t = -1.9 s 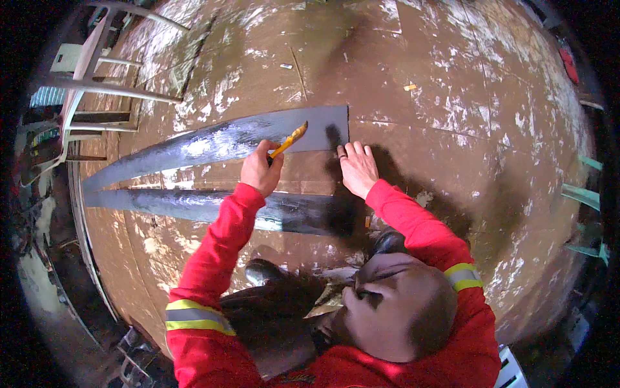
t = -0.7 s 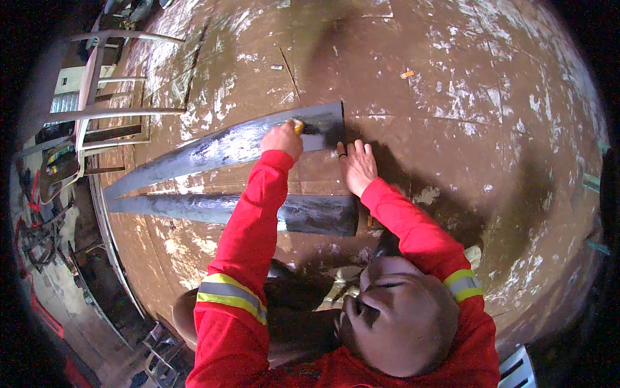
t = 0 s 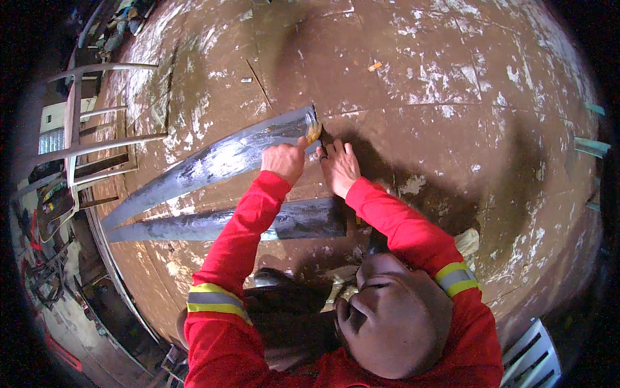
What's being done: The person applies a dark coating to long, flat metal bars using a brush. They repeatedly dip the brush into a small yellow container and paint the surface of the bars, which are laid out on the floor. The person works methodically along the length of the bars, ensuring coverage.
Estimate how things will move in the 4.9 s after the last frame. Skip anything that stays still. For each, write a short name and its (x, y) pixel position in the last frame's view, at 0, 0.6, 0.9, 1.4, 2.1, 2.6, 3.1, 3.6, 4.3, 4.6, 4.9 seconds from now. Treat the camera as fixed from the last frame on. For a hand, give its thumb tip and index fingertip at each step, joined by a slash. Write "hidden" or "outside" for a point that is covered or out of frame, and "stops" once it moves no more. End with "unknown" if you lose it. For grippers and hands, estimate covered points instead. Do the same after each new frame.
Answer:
yellow-handled paintbrush: (310, 137) (302, 121) (304, 147) (305, 147) (311, 160) (305, 165) (305, 150) (306, 157) (220, 147) (260, 128) (223, 151)
left hand: (298, 152)/(298, 146) (291, 137)/(293, 127) (290, 159)/(291, 150) (298, 166)/(302, 154) (305, 180)/(307, 171) (302, 175)/(295, 173) (300, 162)/(298, 171) (304, 165)/(296, 169) (223, 154)/(218, 154) (253, 136)/(247, 137) (218, 153)/(211, 158)
right hand: (324, 164)/(322, 151) (325, 162)/(321, 148) (330, 162)/(323, 149) (339, 152)/(327, 141) (295, 119)/(297, 114) stops

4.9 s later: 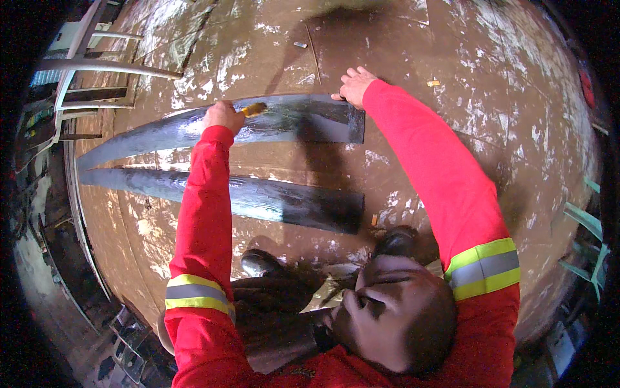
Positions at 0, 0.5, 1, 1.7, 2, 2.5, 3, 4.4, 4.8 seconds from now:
yellow-handled paintbrush: (250, 111) (324, 119) (301, 130) (342, 138) (313, 146) (349, 138) (304, 121) (294, 137) (340, 135)
left hand: (244, 111)/(232, 114) (314, 124)/(304, 123) (304, 142)/(300, 139) (337, 146)/(322, 148) (303, 150)/(293, 152) (342, 152)/(338, 143) (301, 133)/(291, 130) (298, 152)/(293, 149) (335, 141)/(323, 143)

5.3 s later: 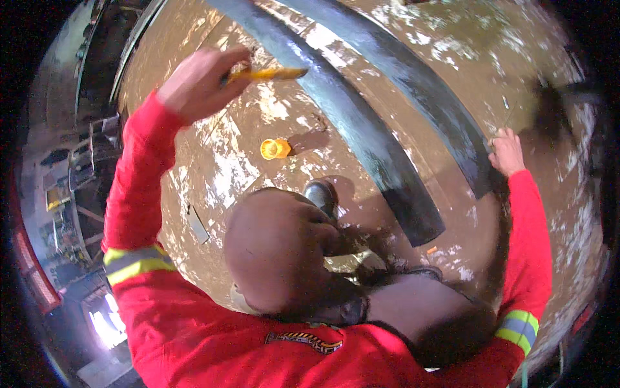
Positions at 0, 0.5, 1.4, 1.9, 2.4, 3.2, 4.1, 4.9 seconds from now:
yellow-handled paintbrush: (263, 74) (259, 153) (269, 150) (277, 152) (269, 151) (267, 152) (268, 164) (275, 171)
small yellow container: (274, 148) (274, 148) (284, 152) (284, 155) (283, 153) (281, 157) stops
left hand: (249, 77)/(243, 67) (246, 162)/(245, 158) (260, 154)/(264, 146) (269, 156)/(271, 150) (263, 160)/(262, 153) (263, 153)/(264, 147) (265, 166)/(261, 170) (268, 179)/(269, 185)
right hand: (496, 154)/(494, 143) (299, 166)/(301, 138) (300, 164)/(294, 143) (300, 164)/(293, 144) (302, 164)/(292, 144) (303, 165)/(292, 145) (302, 168)/(289, 150) (299, 165)/(294, 147)

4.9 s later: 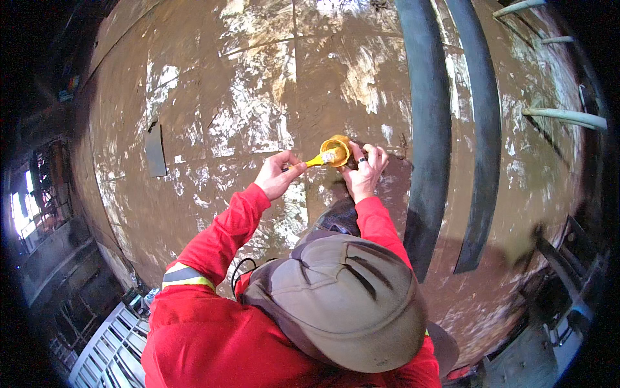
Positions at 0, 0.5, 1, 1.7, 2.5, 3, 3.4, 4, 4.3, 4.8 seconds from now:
yellow-handled paintbrush: (317, 160) (304, 154) (435, 169) (480, 243) (459, 249) (462, 245) (458, 250) (466, 251) (494, 204) (485, 235)
small yellow container: (336, 151) (339, 146) (358, 166) stops
left hand: (303, 165)/(298, 170) (274, 163)/(272, 165) (416, 172)/(406, 166) (480, 243)/(478, 234) (455, 250)/(457, 241) (450, 253)/(453, 247) (456, 251)/(454, 242) (464, 250)/(466, 243) (490, 208)/(490, 199) (484, 235)/(485, 225)
right hand: (339, 162)/(351, 144) (338, 161)/(355, 137) (461, 270)/(463, 260) (473, 254)/(473, 251) stops

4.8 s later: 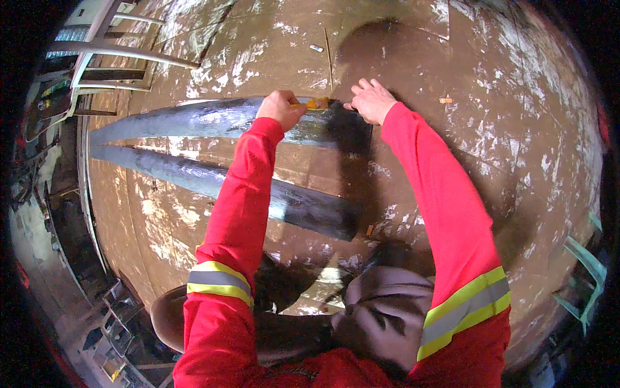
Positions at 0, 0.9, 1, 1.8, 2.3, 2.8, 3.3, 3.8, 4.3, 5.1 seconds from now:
yellow-handled paintbrush: (310, 104) (296, 121) (289, 124) (285, 109) (352, 114) (325, 109) (315, 101) (304, 107) (302, 104) (326, 111)
left hand: (304, 110)/(294, 108) (289, 125)/(278, 124) (280, 129)/(270, 129) (282, 118)/(271, 115) (345, 117)/(336, 111) (314, 109)/(299, 107) (297, 107)/(298, 100) (284, 112)/(287, 111) (284, 113)/(284, 109) (307, 113)/(308, 109)
right hand: (353, 109)/(358, 108) (362, 107)/(351, 105) (377, 117)/(359, 108) (373, 172)/(368, 156) (371, 177)/(366, 156) (369, 171)/(368, 158) (369, 172)/(367, 156) (372, 173)/(369, 156) (372, 178)/(367, 155) (370, 170)/(367, 155)

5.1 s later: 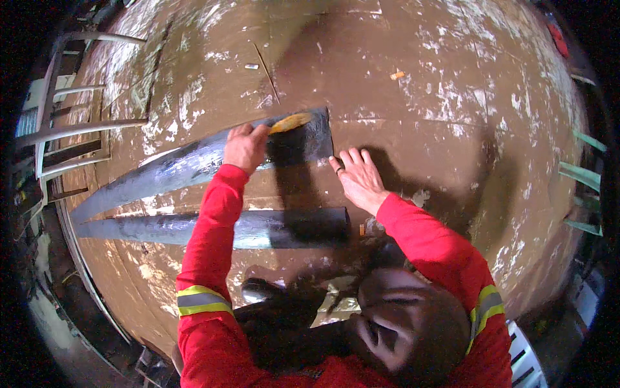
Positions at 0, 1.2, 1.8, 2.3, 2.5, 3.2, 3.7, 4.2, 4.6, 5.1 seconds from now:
yellow-handled paintbrush: (283, 125) (258, 127) (231, 140) (263, 165) (303, 161) (314, 169) (316, 166) (323, 173) (335, 167) (99, 242)
left hand: (264, 134)/(265, 129) (243, 136)/(242, 129) (223, 151)/(221, 146) (249, 175)/(248, 171) (279, 173)/(278, 168) (297, 184)/(297, 181) (305, 177)/(307, 182) (312, 185)/(308, 179) (322, 176)/(309, 178) (100, 263)/(101, 252)
right hand: (344, 171)/(337, 156) (346, 172)/(338, 157) (349, 172)/(339, 156) (347, 169)/(339, 157) (345, 169)/(338, 158) (356, 173)/(349, 158) (366, 170)/(359, 159) (366, 179)/(361, 168) (373, 180)/(375, 176) (383, 168)/(389, 167)

